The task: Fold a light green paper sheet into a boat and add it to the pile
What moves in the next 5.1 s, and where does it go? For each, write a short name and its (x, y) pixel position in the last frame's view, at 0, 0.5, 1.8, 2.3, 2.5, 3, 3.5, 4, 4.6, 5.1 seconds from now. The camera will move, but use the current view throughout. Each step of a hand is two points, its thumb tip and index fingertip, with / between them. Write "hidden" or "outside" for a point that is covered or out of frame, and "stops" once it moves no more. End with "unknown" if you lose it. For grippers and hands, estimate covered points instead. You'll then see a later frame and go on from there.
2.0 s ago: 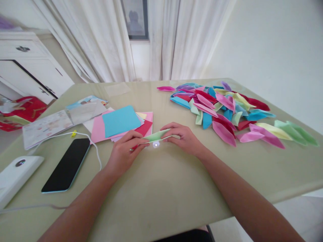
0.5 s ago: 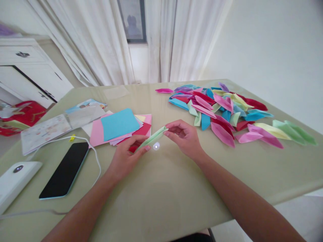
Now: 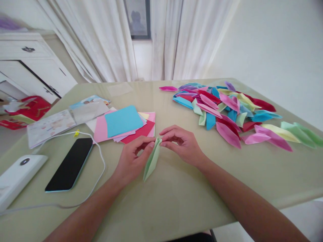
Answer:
light green paper boat: (152, 159) (152, 162) (153, 153) (152, 161) (151, 163) (151, 160) (152, 159) (153, 159) (154, 166) (153, 166)
right hand: (161, 144)/(162, 141) (160, 144)/(159, 144) (159, 149)/(157, 147) (159, 148)/(159, 145) (158, 147)/(157, 146) (157, 152)/(156, 147) (158, 149)/(156, 149) (160, 146)/(158, 145) (160, 148)/(162, 145) (159, 151)/(161, 143)

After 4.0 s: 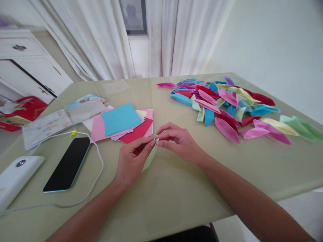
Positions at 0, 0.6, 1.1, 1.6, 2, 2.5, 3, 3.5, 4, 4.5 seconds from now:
light green paper boat: (150, 156) (152, 163) (152, 164) (154, 163) (153, 162) (166, 137) (163, 127) (156, 129) (153, 131) (156, 139)
left hand: (155, 142)/(157, 137) (156, 145)/(157, 141) (156, 145)/(158, 142) (160, 145)/(157, 142) (161, 147)/(159, 142) (164, 147)/(166, 148) (154, 141)/(152, 129) (144, 136)/(144, 133) (140, 136)/(141, 133) (146, 143)/(148, 137)
right hand: (157, 144)/(155, 142) (157, 145)/(159, 142) (157, 149)/(159, 140) (159, 146)/(161, 138) (160, 142)/(162, 136) (170, 122)/(171, 123) (179, 114)/(180, 116) (173, 122)/(171, 123) (172, 125)/(172, 131) (170, 140)/(172, 139)

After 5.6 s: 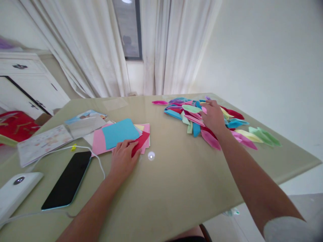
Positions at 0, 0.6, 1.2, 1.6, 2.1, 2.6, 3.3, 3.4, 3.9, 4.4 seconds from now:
pale yellow paper sheet: hidden (140, 128) (140, 128) (140, 128) (135, 140) (136, 133) (136, 124) (143, 139) (155, 137) (151, 138)
red paper sheet: (140, 141) (132, 138) (137, 143) (139, 144) (133, 135) (133, 134) (137, 142) stops
left hand: (139, 148)/(138, 142) (132, 142)/(131, 143) (128, 140)/(130, 140) (137, 149)/(136, 142) (125, 146)/(131, 142) (129, 145)/(128, 147) (128, 138)/(128, 136) (133, 141)/(132, 138) (145, 151)/(141, 141) (145, 145)/(134, 131)
right hand: (197, 109)/(196, 107) (156, 142)/(153, 138) (156, 144)/(153, 140) (156, 145)/(153, 141) (156, 145)/(153, 141) (156, 145)/(153, 141) (155, 142)/(154, 133) (157, 141)/(159, 122) (169, 137)/(167, 135) (166, 131)/(168, 135)

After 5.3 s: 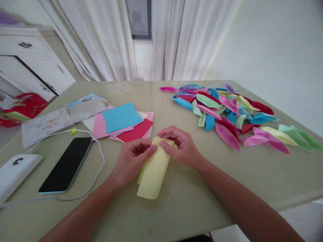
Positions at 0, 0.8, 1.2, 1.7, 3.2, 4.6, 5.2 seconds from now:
pale yellow paper sheet: (154, 168) (158, 169) (159, 170) (156, 160) (141, 146) (153, 133) (160, 142)
left hand: (157, 148)/(156, 149) (159, 149)/(158, 148) (159, 148)/(159, 148) (153, 143)/(153, 143) unknown
right hand: (160, 144)/(157, 136) (162, 145)/(158, 137) (162, 144)/(159, 137) (160, 139)/(159, 139) (157, 147)/(158, 156) (170, 125)/(170, 127) (169, 125)/(170, 126)

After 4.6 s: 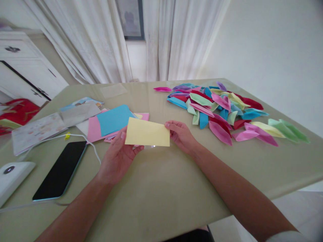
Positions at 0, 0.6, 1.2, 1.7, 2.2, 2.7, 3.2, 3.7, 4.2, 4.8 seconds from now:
pale yellow paper sheet: (148, 133) (155, 141) (146, 131) (154, 136) (162, 141) stops
left hand: (127, 131)/(134, 124) (140, 145)/(136, 121) (136, 133)/(126, 130) (146, 143)/(141, 127) (157, 162)/(158, 153) (158, 165)/(159, 151) (154, 154)/(158, 151) (153, 152)/(157, 149) (153, 156)/(155, 149) (153, 157)/(154, 150)
right hand: (164, 124)/(164, 126) (163, 124)/(164, 126) (168, 120)/(163, 124) (168, 126)/(173, 121) (174, 135)/(173, 130) (170, 154)/(166, 153) (169, 145)/(172, 145) (174, 140)/(176, 143) (175, 139)/(179, 142) (174, 139)/(179, 143)

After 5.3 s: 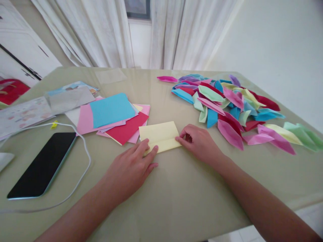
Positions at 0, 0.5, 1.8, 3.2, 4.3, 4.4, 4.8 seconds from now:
pale yellow paper sheet: (160, 137) (160, 136) (169, 160) (163, 147) stops
left hand: (152, 161)/(156, 148) (151, 161)/(156, 148) (158, 171)/(165, 158) (156, 159)/(160, 155) (158, 169)/(158, 157) stops
right hand: (178, 137)/(182, 138) (170, 166)/(165, 151) (175, 144)/(166, 146) (175, 147)/(178, 150) (179, 147)/(181, 148) stops

